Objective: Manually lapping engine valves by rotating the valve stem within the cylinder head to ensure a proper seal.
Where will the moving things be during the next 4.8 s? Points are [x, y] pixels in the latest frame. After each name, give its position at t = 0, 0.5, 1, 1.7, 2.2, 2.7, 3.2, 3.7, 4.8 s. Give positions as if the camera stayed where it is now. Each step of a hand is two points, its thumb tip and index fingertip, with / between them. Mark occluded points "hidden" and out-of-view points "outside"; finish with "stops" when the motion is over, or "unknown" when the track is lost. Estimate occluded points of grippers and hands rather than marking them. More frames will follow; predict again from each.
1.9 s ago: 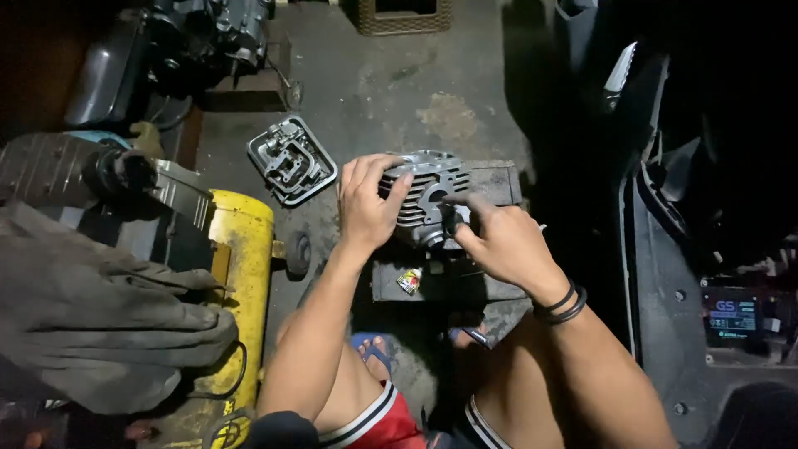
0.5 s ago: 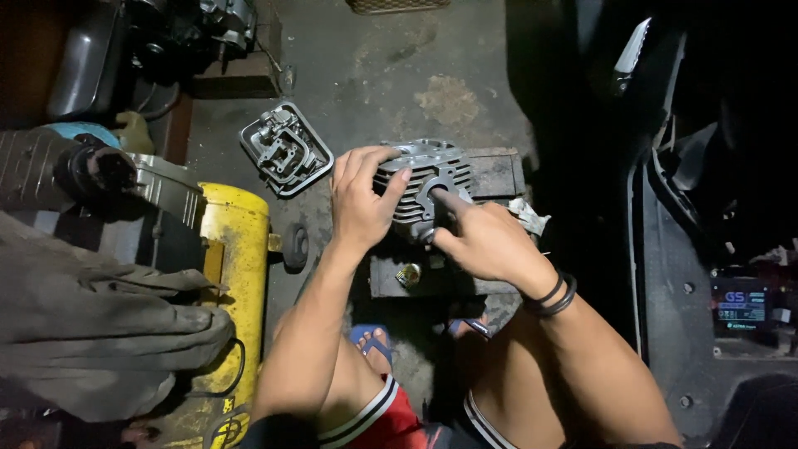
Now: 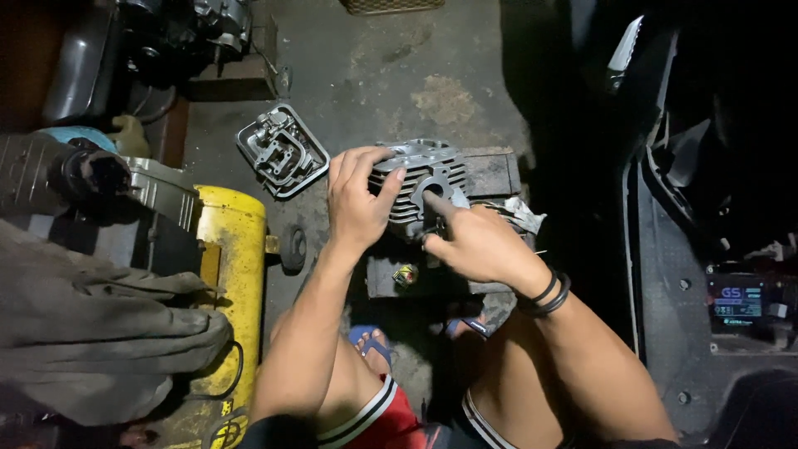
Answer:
right hand: [435, 242]/[431, 197] [432, 224]/[426, 193] [461, 176]/[410, 191] [422, 248]/[433, 199] [437, 246]/[453, 224] [433, 236]/[476, 234] [423, 230]/[474, 222] [420, 246]/[474, 231] [421, 235]/[447, 197]

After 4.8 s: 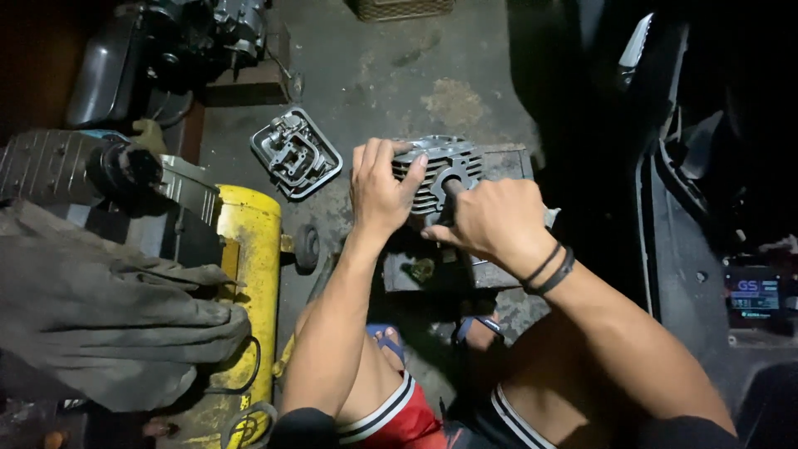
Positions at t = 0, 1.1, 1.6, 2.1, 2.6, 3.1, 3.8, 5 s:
right hand: [436, 225]/[460, 190] [472, 203]/[480, 208] [461, 216]/[482, 209] [418, 230]/[465, 192] [429, 238]/[459, 197] [415, 229]/[459, 206] [432, 240]/[456, 198] [444, 239]/[447, 202]

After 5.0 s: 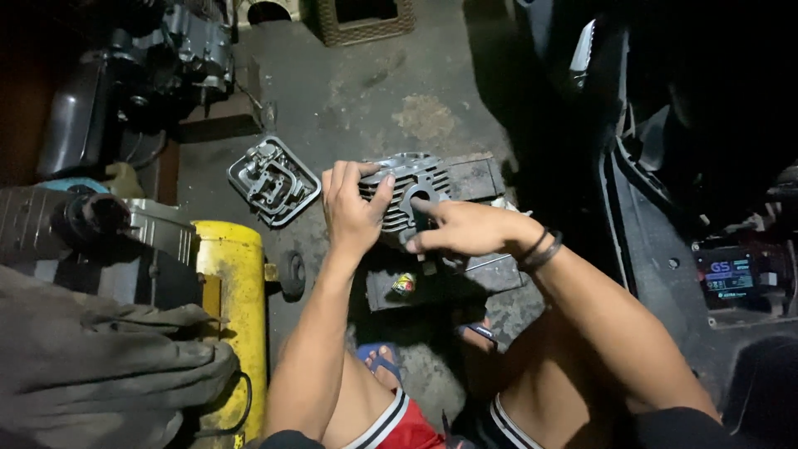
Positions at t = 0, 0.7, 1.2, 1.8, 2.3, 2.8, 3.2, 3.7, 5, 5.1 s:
right hand: [409, 257]/[414, 219] [435, 179]/[403, 193] [434, 180]/[396, 200] [433, 177]/[402, 207] [438, 166]/[401, 197] [420, 168]/[395, 187] [417, 179]/[400, 197] [419, 176]/[399, 195] [388, 253]/[440, 223] [391, 248]/[441, 222]

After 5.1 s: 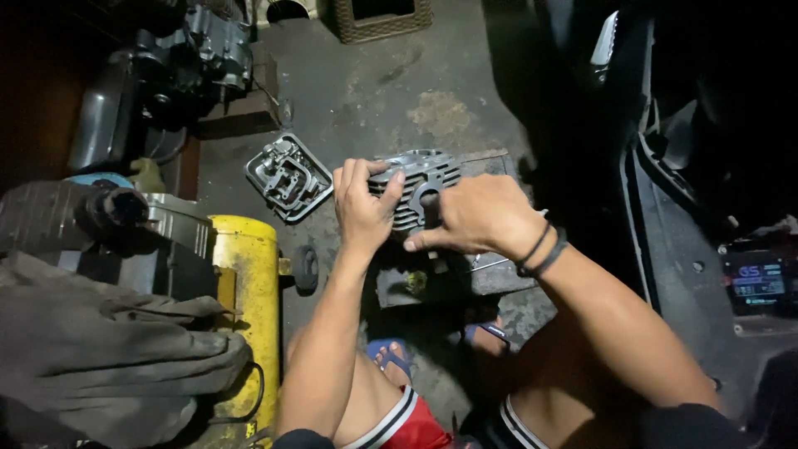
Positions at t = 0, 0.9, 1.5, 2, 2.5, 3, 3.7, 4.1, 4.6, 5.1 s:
right hand: [403, 244]/[455, 219] [412, 240]/[458, 223] [418, 244]/[440, 207] [415, 238]/[447, 208] [407, 240]/[456, 215] [429, 246]/[461, 221] [422, 234]/[455, 208] [427, 239]/[452, 202] [479, 217]/[487, 235] [454, 203]/[464, 210]

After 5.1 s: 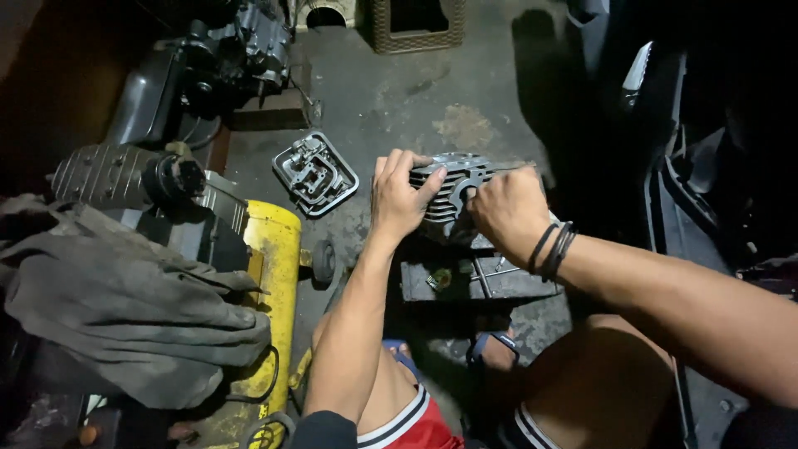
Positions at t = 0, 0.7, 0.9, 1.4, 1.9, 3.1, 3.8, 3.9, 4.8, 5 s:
right hand: [484, 199]/[491, 207] [487, 206]/[491, 221] [491, 207]/[498, 223] [489, 197]/[497, 208] [489, 207]/[487, 205] [490, 220]/[509, 227] [449, 241]/[478, 218] [444, 236]/[478, 217] [451, 220]/[457, 214] [474, 193]/[451, 212]

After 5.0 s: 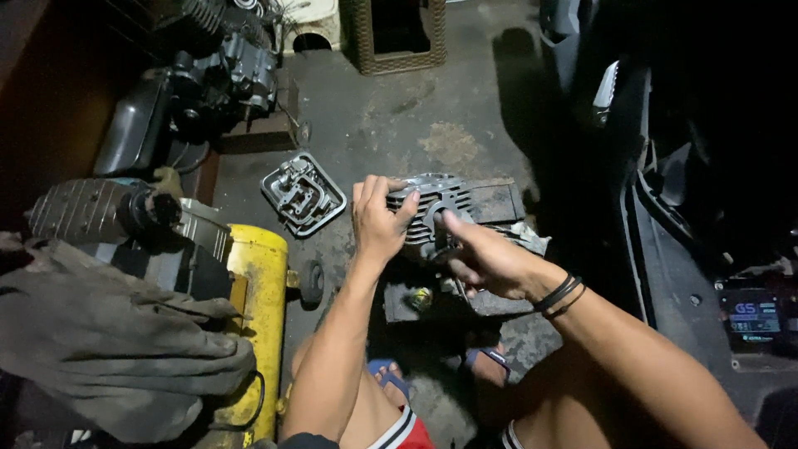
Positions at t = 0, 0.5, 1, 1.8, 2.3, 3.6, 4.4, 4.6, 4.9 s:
right hand: [448, 211]/[431, 229] [454, 189]/[418, 217] [463, 188]/[427, 218] [466, 191]/[422, 215] [476, 190]/[428, 215] [473, 190]/[429, 217] [459, 189]/[425, 212] [474, 209]/[433, 228] [467, 204]/[426, 234]

